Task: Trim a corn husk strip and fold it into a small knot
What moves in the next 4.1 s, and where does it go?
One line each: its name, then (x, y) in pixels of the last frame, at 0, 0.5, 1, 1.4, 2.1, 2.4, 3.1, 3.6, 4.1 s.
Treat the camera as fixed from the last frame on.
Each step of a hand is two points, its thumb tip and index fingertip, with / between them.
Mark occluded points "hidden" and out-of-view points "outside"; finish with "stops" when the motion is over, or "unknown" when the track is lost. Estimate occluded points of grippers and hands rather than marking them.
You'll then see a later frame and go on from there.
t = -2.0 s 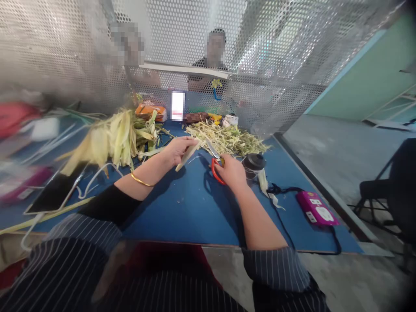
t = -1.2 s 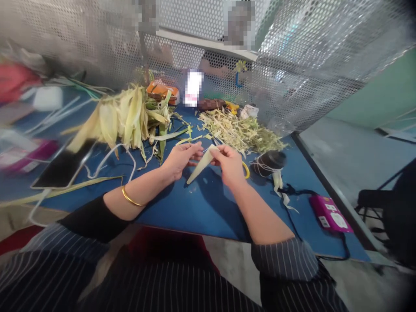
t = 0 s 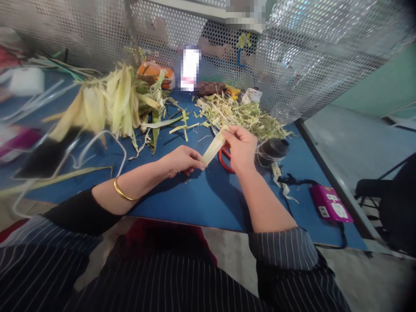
pale corn husk strip: (214, 148) (204, 142) (198, 124) (201, 119) (201, 121) (205, 124) (208, 126) (204, 122) (207, 119)
left hand: (206, 168)/(204, 168) (203, 137)/(203, 149) (202, 141)/(200, 141) (203, 141)/(201, 142) (201, 138)/(200, 141) (202, 140)/(202, 142) (203, 141)/(203, 144) (199, 135)/(200, 139) (207, 144)/(204, 141)
right hand: (223, 131)/(222, 130) (204, 155)/(195, 151) (205, 149)/(200, 147) (204, 145)/(206, 147) (203, 145)/(206, 147) (209, 138)/(209, 140) (206, 141)/(207, 143) (200, 146)/(203, 145) (206, 143)/(207, 145)

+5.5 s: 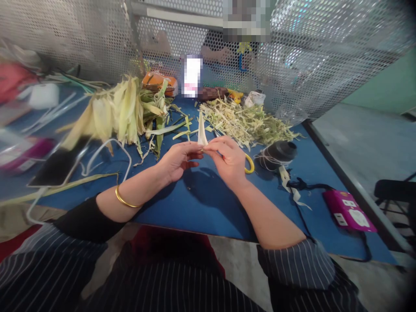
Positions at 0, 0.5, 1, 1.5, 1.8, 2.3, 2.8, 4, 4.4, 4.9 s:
pale corn husk strip: (202, 132) (206, 126) (218, 124) (214, 121) (215, 120) (211, 118) (216, 124) (205, 126) (213, 123) (211, 125)
left hand: (204, 147)/(203, 147) (206, 146)/(207, 150) (207, 145)/(206, 139) (210, 151)/(207, 146) (210, 150)/(206, 147) (208, 148)/(204, 146) (212, 147)/(203, 141) (205, 144)/(201, 148) (208, 144)/(207, 147) (206, 144)/(204, 150)
right hand: (208, 150)/(204, 151) (208, 149)/(209, 151) (211, 146)/(210, 148) (212, 146)/(212, 147) (213, 145)/(212, 147) (212, 146)/(214, 146) (209, 146)/(218, 145) (210, 147)/(209, 149) stops

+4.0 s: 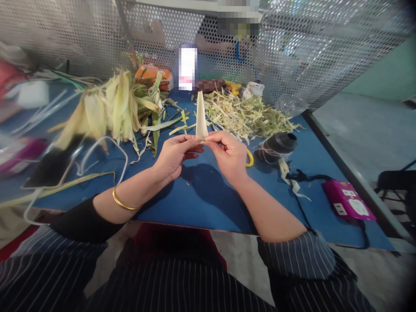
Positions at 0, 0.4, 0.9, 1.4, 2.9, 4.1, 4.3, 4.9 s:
pale corn husk strip: (202, 120) (209, 116) (208, 119) (202, 120) (201, 127) (204, 127) (199, 127) (204, 130)

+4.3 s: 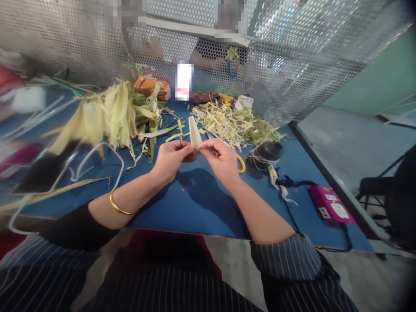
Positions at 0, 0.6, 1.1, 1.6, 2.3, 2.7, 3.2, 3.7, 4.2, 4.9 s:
pale corn husk strip: (195, 135) (200, 138) (202, 140) (197, 138) (198, 140) (196, 140) (198, 141) (201, 144) (200, 141) (198, 144)
right hand: (203, 150)/(201, 150) (202, 150)/(202, 151) (203, 148)/(209, 148) (201, 150)/(202, 151) (202, 148)/(204, 149) (201, 149)/(201, 149) (202, 149)/(203, 149) (202, 148)/(202, 147) (204, 147)/(209, 144) (202, 150)/(202, 152)

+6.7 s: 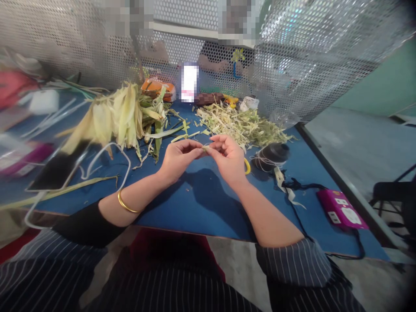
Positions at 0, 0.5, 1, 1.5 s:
pale corn husk strip: (205, 148) (203, 150) (201, 148) (196, 147)
red and yellow handled scissors: (246, 165) (246, 165) (246, 165) (224, 152)
left hand: (205, 150)/(204, 149) (203, 149)/(203, 151) (203, 147)/(203, 149) (198, 144)/(196, 146)
right hand: (207, 149)/(211, 141) (205, 152)/(207, 152) (204, 151)/(205, 151) (228, 158)/(228, 154)

